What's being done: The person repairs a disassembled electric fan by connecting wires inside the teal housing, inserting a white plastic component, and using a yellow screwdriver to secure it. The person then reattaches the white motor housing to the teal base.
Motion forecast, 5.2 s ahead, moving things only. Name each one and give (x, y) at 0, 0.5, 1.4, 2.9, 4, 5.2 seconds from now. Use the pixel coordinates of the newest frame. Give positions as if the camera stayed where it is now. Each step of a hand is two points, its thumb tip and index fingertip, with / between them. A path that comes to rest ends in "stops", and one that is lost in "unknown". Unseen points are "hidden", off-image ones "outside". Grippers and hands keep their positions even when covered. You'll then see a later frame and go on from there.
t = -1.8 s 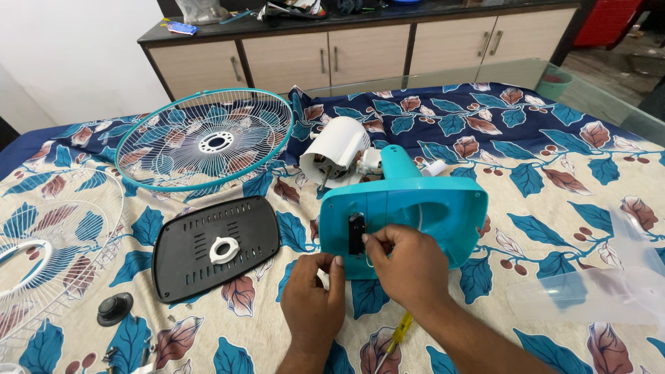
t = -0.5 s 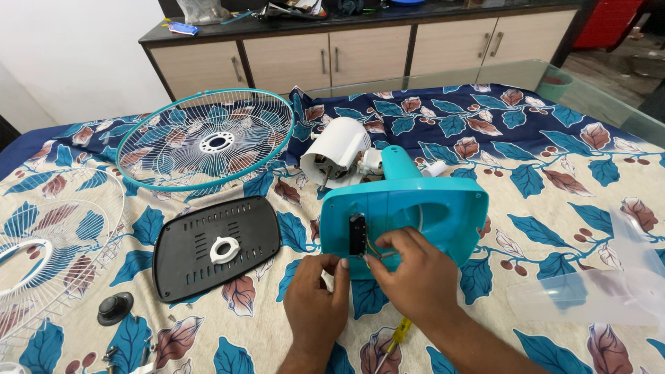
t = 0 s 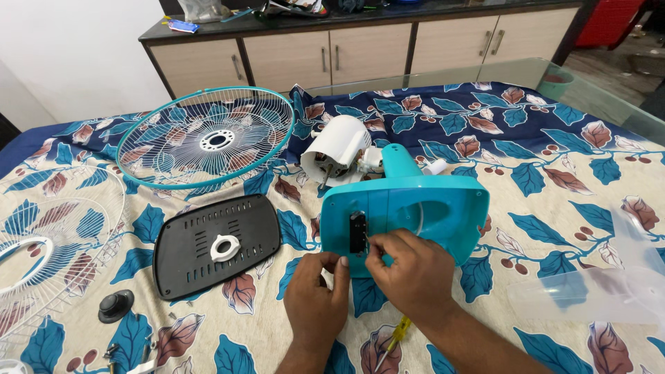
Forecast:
grey cable with thin wires: (418, 228) (420, 228) (388, 249) (387, 249) (387, 247) (372, 259)
right hand: (374, 248)/(375, 242) (372, 244)/(373, 240) (366, 243)/(385, 226) (360, 249)/(371, 238) (366, 243)/(371, 239) (365, 238)/(373, 228)

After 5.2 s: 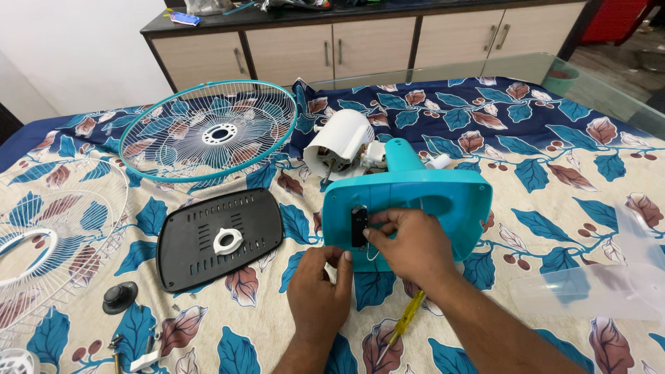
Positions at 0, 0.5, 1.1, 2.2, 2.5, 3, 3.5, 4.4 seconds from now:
grey cable with thin wires: (373, 253) (375, 254) (392, 247) (396, 243) (398, 243) (396, 242) (389, 244) (395, 243)
left hand: (347, 253)/(341, 258) (349, 255)/(342, 258) (367, 253)/(362, 252) (364, 238)/(357, 248) (366, 238)/(361, 247) (361, 235)/(363, 252) (363, 232)/(367, 251) (363, 238)/(364, 246)
right hand: (366, 233)/(374, 223) (364, 240)/(378, 221) (383, 265)/(385, 240) (381, 272)/(379, 240) (382, 272)/(379, 237) stops

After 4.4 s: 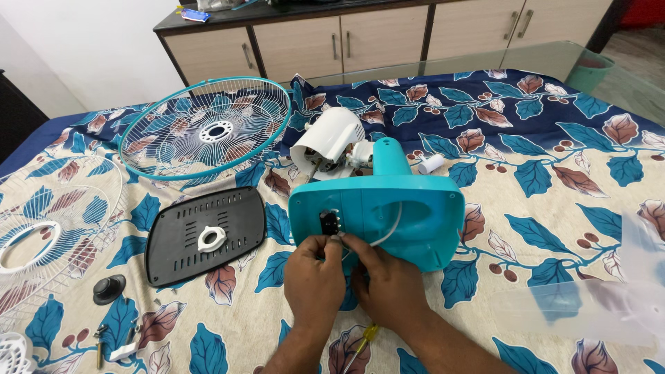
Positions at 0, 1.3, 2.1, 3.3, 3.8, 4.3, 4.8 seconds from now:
left hand: (334, 239)/(337, 248) (341, 238)/(337, 246) (342, 245)/(321, 222) (339, 239)/(326, 224) (335, 235)/(326, 228) (257, 267)/(262, 270) (142, 329)/(139, 325)
right hand: (357, 270)/(348, 235) (355, 274)/(349, 230) (356, 274)/(347, 231) (356, 281)/(347, 231) (358, 282)/(364, 227) (379, 269)/(381, 259) outside/(255, 372)

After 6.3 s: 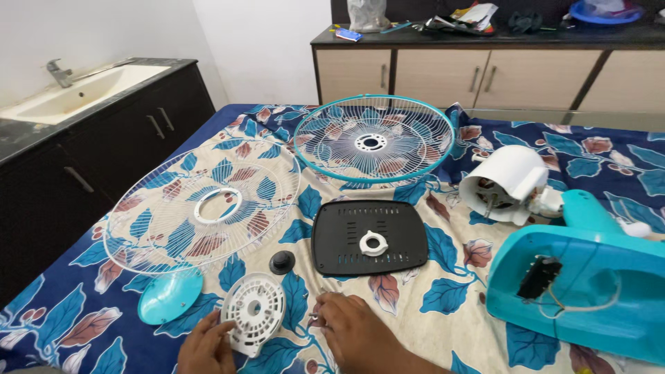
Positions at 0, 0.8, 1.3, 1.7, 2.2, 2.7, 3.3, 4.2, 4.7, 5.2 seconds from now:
white cylindrical capacitor: (637, 231) (637, 231) (637, 231) (637, 231) (636, 240) (635, 241) outside outside outside outside
left hand: (221, 332)/(226, 324) (266, 311)/(258, 302) (430, 310)/(417, 293) (458, 325)/(454, 300) (469, 326)/(463, 307) (469, 327)/(465, 308) (473, 329)/(470, 312) outside (464, 364)/(467, 366) (504, 333)/(498, 352)
right hand: (323, 334)/(319, 313) outside/(403, 342) outside outside (624, 267)/(639, 239) (632, 271)/(656, 236) outside outside outside/(571, 372) (559, 367)/(570, 351)

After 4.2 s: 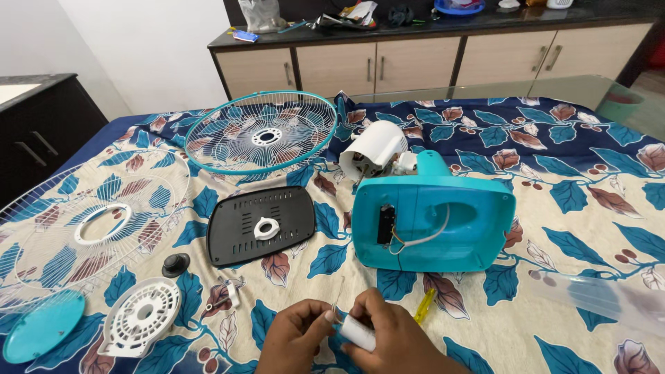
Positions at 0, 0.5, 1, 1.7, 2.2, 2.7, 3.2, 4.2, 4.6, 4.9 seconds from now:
white cylindrical capacitor: (357, 333) (338, 348) (338, 337) hidden hidden hidden hidden (360, 326) stops
left hand: (333, 316)/(336, 315) (334, 305)/(339, 306) (359, 270)/(360, 287) (371, 280)/(375, 281) (376, 277)/(379, 271) (379, 278)/(376, 277) stops
right hand: (348, 349)/(355, 309) (393, 292)/(409, 285) (392, 282)/(393, 266) (381, 282)/(384, 270) (382, 279)/(387, 272) (383, 279)/(386, 270) (392, 277)/(389, 258) (382, 275)/(387, 265) (386, 275)/(381, 262) (383, 274)/(381, 267)

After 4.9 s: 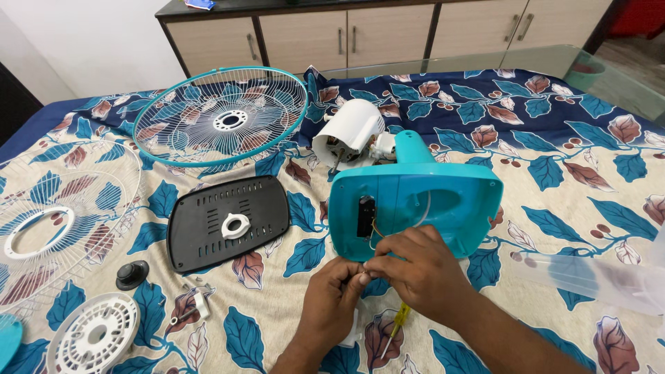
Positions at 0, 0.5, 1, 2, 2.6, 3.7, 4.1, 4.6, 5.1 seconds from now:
right hand: (373, 276)/(370, 268) (373, 270)/(377, 265) (379, 276)/(377, 267) (386, 279)/(380, 267) (373, 277)/(377, 269) (374, 280)/(379, 274) (381, 276)/(380, 276) (379, 277)/(373, 271) (373, 269)/(372, 259)

